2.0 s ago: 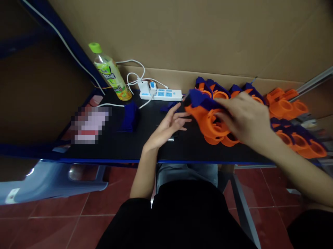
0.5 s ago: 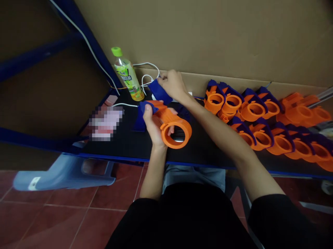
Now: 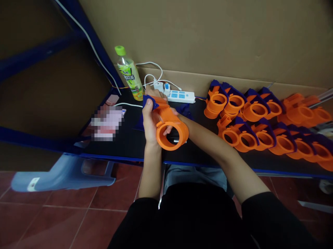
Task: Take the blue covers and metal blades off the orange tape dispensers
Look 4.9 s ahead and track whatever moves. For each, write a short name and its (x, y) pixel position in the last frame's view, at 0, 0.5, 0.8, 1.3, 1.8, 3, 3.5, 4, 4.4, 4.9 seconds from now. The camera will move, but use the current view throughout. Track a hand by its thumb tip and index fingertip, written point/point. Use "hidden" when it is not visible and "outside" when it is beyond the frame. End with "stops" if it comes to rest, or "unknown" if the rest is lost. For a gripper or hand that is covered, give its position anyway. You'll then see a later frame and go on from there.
orange tape dispenser: (168, 127) (166, 123) (167, 119) (173, 134) (185, 132) (181, 138) (166, 127) (164, 127) (170, 133) (171, 132)
large blue cover: (159, 97) (154, 106) (149, 112) stops
small blue side cap: (149, 102) (141, 104) (149, 95) (172, 106) (181, 107) hidden (186, 111) stops
metal blade: hidden hidden hidden hidden (175, 102) (186, 111) (183, 140) (177, 141) (185, 141) (185, 141)
black roller: hidden hidden hidden hidden (175, 106) (182, 115) (159, 102) (155, 100) (167, 106) (186, 116)
left hand: (144, 93)/(167, 101) (132, 98)/(158, 99) (138, 96)/(154, 99) (160, 99)/(164, 114) (171, 103)/(168, 115) (188, 114)/(176, 123) (153, 99)/(154, 109) (148, 98)/(149, 110) (166, 104)/(162, 114) (169, 105)/(165, 116)

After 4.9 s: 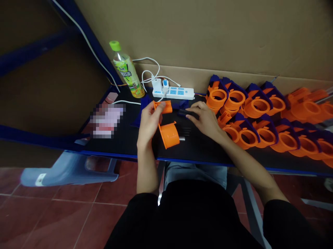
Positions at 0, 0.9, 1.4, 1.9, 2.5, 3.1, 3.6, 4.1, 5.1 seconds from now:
orange tape dispenser: (167, 129) (168, 124) (223, 96) (247, 96) (309, 98) (318, 103) stops
orange tape dispenser: (275, 102) (275, 102) (275, 102) (275, 102) (275, 102) (275, 102) (280, 99) (281, 98) (189, 124)
large blue cover: (273, 90) (273, 90) (273, 90) (273, 90) (273, 90) (273, 90) (274, 90) (278, 86) (193, 108)
small blue side cap: hidden hidden hidden hidden hidden hidden (265, 87) (271, 82) (179, 100)
black roller: (184, 113) (180, 119) (183, 124) (183, 124) (183, 124) (183, 124) (183, 124) (183, 124) hidden
left hand: (166, 102)/(162, 113) (161, 96)/(161, 110) (168, 100)/(168, 101) (169, 107)/(173, 107) (168, 106)/(173, 107) (168, 108)/(173, 108) (169, 108)/(174, 108) (169, 106)/(174, 108) (181, 100)/(185, 107)
right hand: (186, 116)/(183, 112) (185, 120)/(180, 117) (221, 116)/(231, 90) unknown

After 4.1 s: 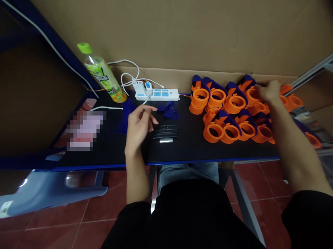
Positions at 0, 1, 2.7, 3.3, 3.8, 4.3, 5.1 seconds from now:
orange tape dispenser: (253, 93) (173, 126) (159, 136) (155, 128) (162, 134) (153, 134) (157, 141)
large blue cover: (251, 82) (174, 109) hidden (125, 115) stops
small blue side cap: (247, 80) (161, 102) (140, 106) (136, 103) (167, 109) (175, 100) (171, 105)
metal blade: hidden hidden hidden hidden (153, 105) (143, 103) (162, 112)
black roller: hidden hidden hidden hidden (156, 110) (148, 107) (145, 108)
left hand: (151, 109)/(157, 111) (162, 102)/(168, 108) (126, 101)/(145, 98) (121, 93)/(144, 99) (162, 104)/(159, 110) (153, 103)/(146, 114) (173, 119)/(166, 121)
right hand: (257, 84)/(256, 81) (173, 110)/(166, 107) (122, 99)/(121, 93) (149, 85)/(139, 80) (165, 114)/(162, 103) (174, 103)/(169, 97) (163, 113)/(163, 114)

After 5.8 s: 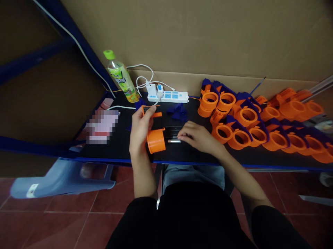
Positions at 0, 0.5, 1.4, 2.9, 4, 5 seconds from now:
orange tape dispenser: (155, 135) (154, 134) (157, 137) hidden (274, 102) (277, 106)
black roller: (155, 109) (154, 109) (161, 113) (171, 125) stops
left hand: (155, 106)/(149, 116) (154, 105)/(150, 115) (166, 112)/(162, 118) (148, 101)/(153, 99) (167, 109)/(170, 111) (165, 110)/(171, 112)
right hand: (179, 137)/(179, 138) (172, 144)/(175, 143) (164, 118)/(162, 112) (256, 88)/(290, 63) (274, 104)/(282, 100) (251, 100)/(254, 99)

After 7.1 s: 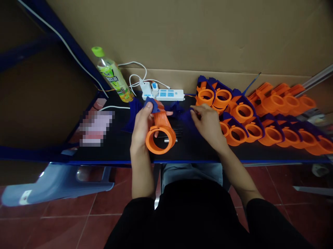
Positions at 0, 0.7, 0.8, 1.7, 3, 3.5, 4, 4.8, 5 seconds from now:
orange tape dispenser: (160, 133) (159, 126) (160, 129) (154, 131) (157, 138) (146, 132) (149, 133) (166, 134) (158, 126)
large blue cover: (194, 124) (193, 134) stops
small blue side cap: (151, 104) (149, 102) (153, 104) (169, 92) hidden (174, 109) stops
metal blade: hidden hidden hidden (138, 104) (173, 109) (169, 140) (172, 140) stops
black roller: hidden hidden hidden (147, 104) (157, 111) (136, 102) (142, 104) (175, 118) (176, 122)
left hand: (150, 101)/(164, 107) (136, 94)/(156, 102) (141, 95)/(157, 101) (149, 101)/(143, 110) (161, 108)/(156, 112) (133, 95)/(138, 110) (140, 98)/(141, 112) (168, 109)/(161, 114) (153, 102)/(148, 108)
right hand: (193, 112)/(188, 109) (187, 111)/(186, 106) (174, 110)/(167, 96) (171, 94)/(164, 94) (177, 109)/(177, 111) (172, 141)/(173, 143) (174, 134)/(172, 136) (174, 117)/(172, 118) (176, 115)/(174, 116)

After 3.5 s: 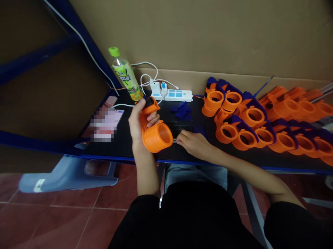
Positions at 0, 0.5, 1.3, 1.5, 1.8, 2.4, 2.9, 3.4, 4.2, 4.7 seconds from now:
orange tape dispenser: (155, 131) (158, 133) (174, 134) (167, 125) (168, 125) (166, 125) (165, 126) (169, 124) (265, 94) hidden
black roller: (149, 101) (155, 104) (184, 119) (185, 123) (186, 128) (188, 139) (179, 121) (181, 122) (185, 123) (185, 123)
left hand: (146, 94)/(150, 109) (153, 97)/(152, 111) (178, 110)/(170, 114) (164, 102)/(158, 108) (163, 100)/(156, 107) (161, 101)/(155, 108) (159, 101)/(155, 107) (159, 98)/(157, 105) (171, 104)/(172, 103) (168, 103)/(165, 100)
right hand: (178, 142)/(179, 143) (181, 135)/(179, 136) (182, 117)/(180, 119) (184, 115)/(183, 116) (190, 184)/(183, 178) (192, 147)/(186, 141) (182, 122)/(179, 120) (181, 119)/(174, 113) (259, 103)/(271, 89) unknown

